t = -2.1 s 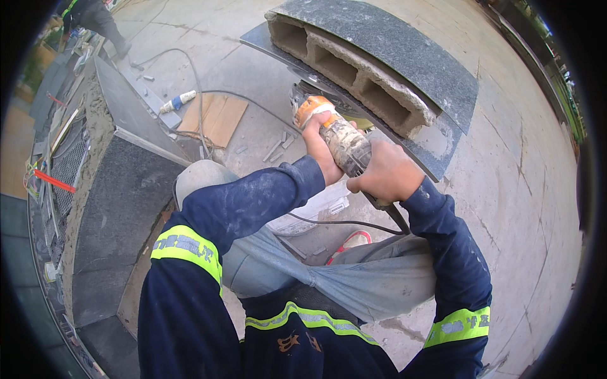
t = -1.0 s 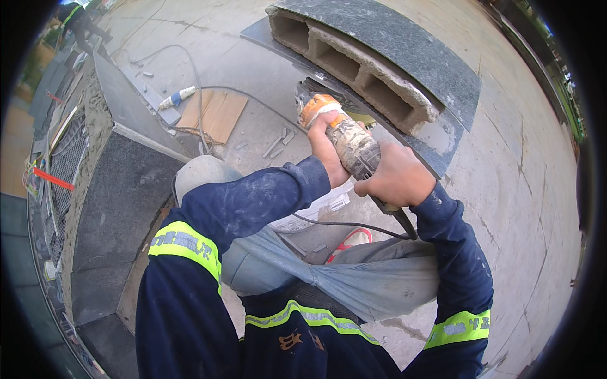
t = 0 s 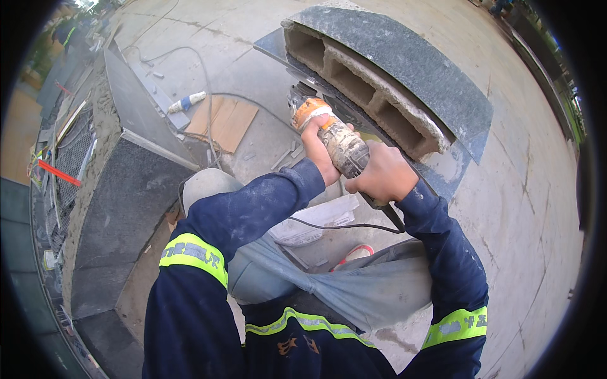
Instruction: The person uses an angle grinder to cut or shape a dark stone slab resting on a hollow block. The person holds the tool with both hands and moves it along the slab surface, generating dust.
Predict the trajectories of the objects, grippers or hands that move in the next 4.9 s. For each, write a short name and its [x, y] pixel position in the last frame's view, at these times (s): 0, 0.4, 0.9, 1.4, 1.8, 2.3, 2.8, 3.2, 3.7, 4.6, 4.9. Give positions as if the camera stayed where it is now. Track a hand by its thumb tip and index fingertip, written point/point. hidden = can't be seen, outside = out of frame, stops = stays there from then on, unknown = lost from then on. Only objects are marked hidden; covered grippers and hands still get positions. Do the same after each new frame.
orange and white corded angle grinder: [331, 134] [268, 104] [229, 90] [271, 87] [291, 111] [300, 124] [319, 148] [331, 138] [346, 146] stops
left hand: [323, 115]/[342, 121] [256, 86]/[269, 87] [221, 75]/[231, 75] [266, 71]/[269, 71] [297, 96]/[292, 95] [299, 104]/[298, 99] [314, 133]/[324, 124] [324, 123]/[335, 116] [338, 129]/[354, 128] stops
right hand: [352, 185]/[370, 162] [301, 157]/[316, 132] [261, 134]/[277, 102] [317, 149]/[319, 109] [351, 194]/[340, 148] [337, 191]/[343, 155] [347, 207]/[359, 174] [352, 200]/[368, 168] [366, 203]/[383, 175] [364, 202]/[382, 169] [365, 200]/[382, 175]

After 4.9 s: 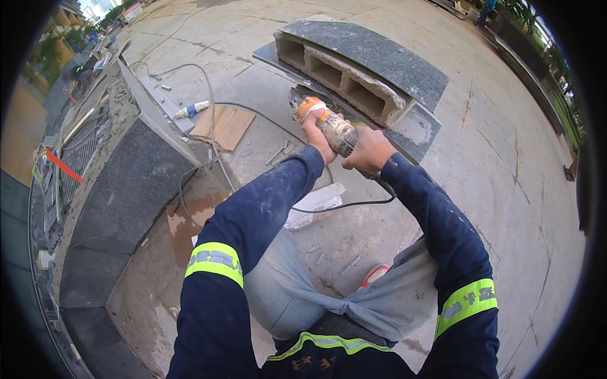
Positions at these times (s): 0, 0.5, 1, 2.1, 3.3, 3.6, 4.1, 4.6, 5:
right hand: [347, 164]/[361, 146] [347, 162]/[358, 144] [343, 156]/[354, 142] [350, 167]/[363, 151] [344, 158]/[352, 144] [347, 161]/[356, 147] [350, 166]/[361, 152] [354, 171]/[365, 157] [347, 163]/[356, 149]

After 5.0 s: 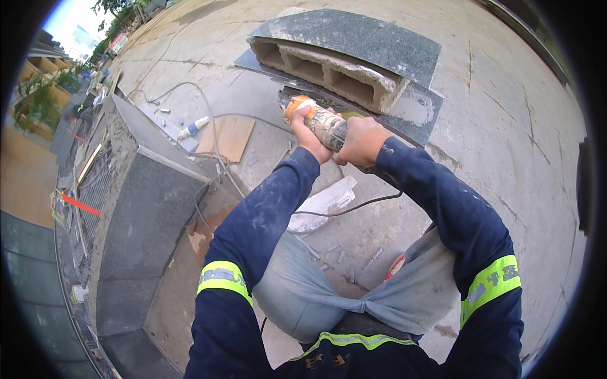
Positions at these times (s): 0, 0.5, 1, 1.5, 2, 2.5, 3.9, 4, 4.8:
orange and white corded angle grinder: [317, 120] [313, 115] [317, 120] [324, 125] [325, 125] [318, 118] [330, 131] [329, 131] [320, 121]
left hand: [305, 106]/[327, 109] [303, 102]/[325, 106] [306, 106]/[328, 110] [311, 110]/[334, 114] [314, 112]/[335, 116] [309, 107]/[329, 110] [318, 114]/[342, 119] [319, 115]/[342, 120] [308, 106]/[330, 111]
right hand: [346, 161]/[355, 143] [343, 155]/[350, 138] [349, 163]/[356, 143] [354, 169]/[364, 150] [354, 170]/[367, 149] [342, 160]/[357, 139] [358, 176]/[371, 153] [358, 178]/[371, 153] [348, 162]/[359, 143]

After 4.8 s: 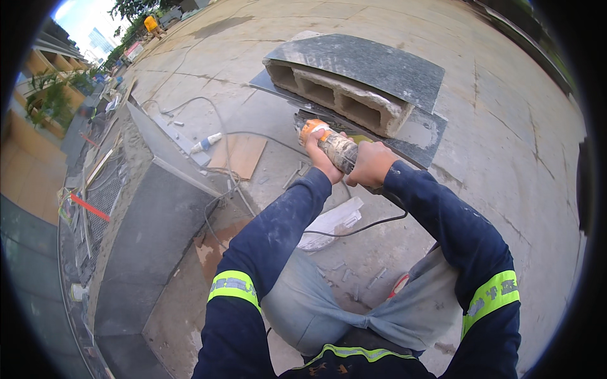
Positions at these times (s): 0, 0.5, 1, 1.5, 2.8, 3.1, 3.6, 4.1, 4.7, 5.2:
orange and white corded angle grinder: [330, 143] [330, 142] [335, 146] [340, 150] [330, 143] [330, 143] [335, 147] [343, 152] [342, 152] [333, 144]
left hand: [319, 129]/[339, 133] [319, 127]/[339, 132] [323, 130]/[345, 135] [328, 135]/[350, 139] [321, 127]/[342, 132] [320, 125]/[340, 132] [325, 131]/[347, 137] [331, 134]/[354, 141] [329, 134]/[352, 141] [321, 128]/[342, 133]
right hand: [355, 183]/[366, 165] [355, 181]/[364, 164] [360, 188]/[371, 170] [365, 192]/[377, 174] [356, 181]/[364, 165] [356, 182]/[363, 166] [362, 191]/[373, 172] [369, 196]/[380, 175] [369, 194]/[379, 177] [360, 184]/[367, 167]

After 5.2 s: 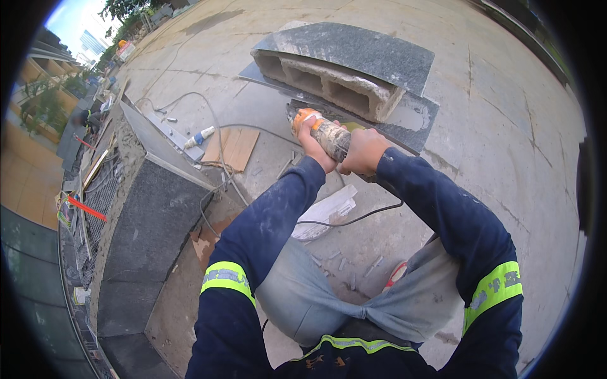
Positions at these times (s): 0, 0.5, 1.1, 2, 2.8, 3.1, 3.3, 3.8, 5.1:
orange and white corded angle grinder: [322, 132] [324, 133] [334, 140] [332, 139] [325, 133] [329, 136] [331, 138] [340, 144] [328, 135]
left hand: [311, 116]/[332, 121] [312, 117]/[335, 122] [320, 122]/[344, 128] [319, 122]/[343, 128] [312, 118]/[335, 123] [316, 119]/[339, 125] [318, 121]/[342, 128] [326, 126]/[350, 133] [315, 118]/[333, 122]
right hand: [350, 171]/[358, 154] [352, 172]/[361, 155] [360, 183]/[373, 165] [360, 180]/[371, 165] [352, 172]/[360, 155] [356, 176]/[366, 160] [358, 181]/[370, 163] [367, 188]/[380, 169] [353, 172]/[362, 156]

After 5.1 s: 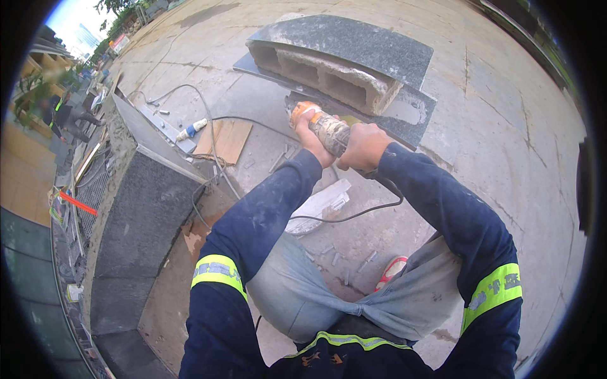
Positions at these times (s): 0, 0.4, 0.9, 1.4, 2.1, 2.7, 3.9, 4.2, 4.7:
orange and white corded angle grinder: [322, 127] [327, 130] [334, 136] [340, 141] [327, 131] [326, 129] [345, 143] [339, 138] [330, 131]
left hand: [310, 110]/[328, 114] [313, 113]/[337, 119] [320, 118]/[344, 124] [325, 121]/[350, 129] [315, 112]/[337, 118] [313, 111]/[337, 118] [330, 124]/[354, 131] [323, 120]/[348, 127] [317, 114]/[339, 119]
right hand: [348, 166]/[358, 149] [351, 173]/[365, 151] [361, 179]/[374, 161] [367, 185]/[380, 165] [355, 171]/[366, 155] [352, 170]/[363, 154] [373, 189]/[386, 165] [367, 183]/[378, 163] [357, 172]/[367, 154]

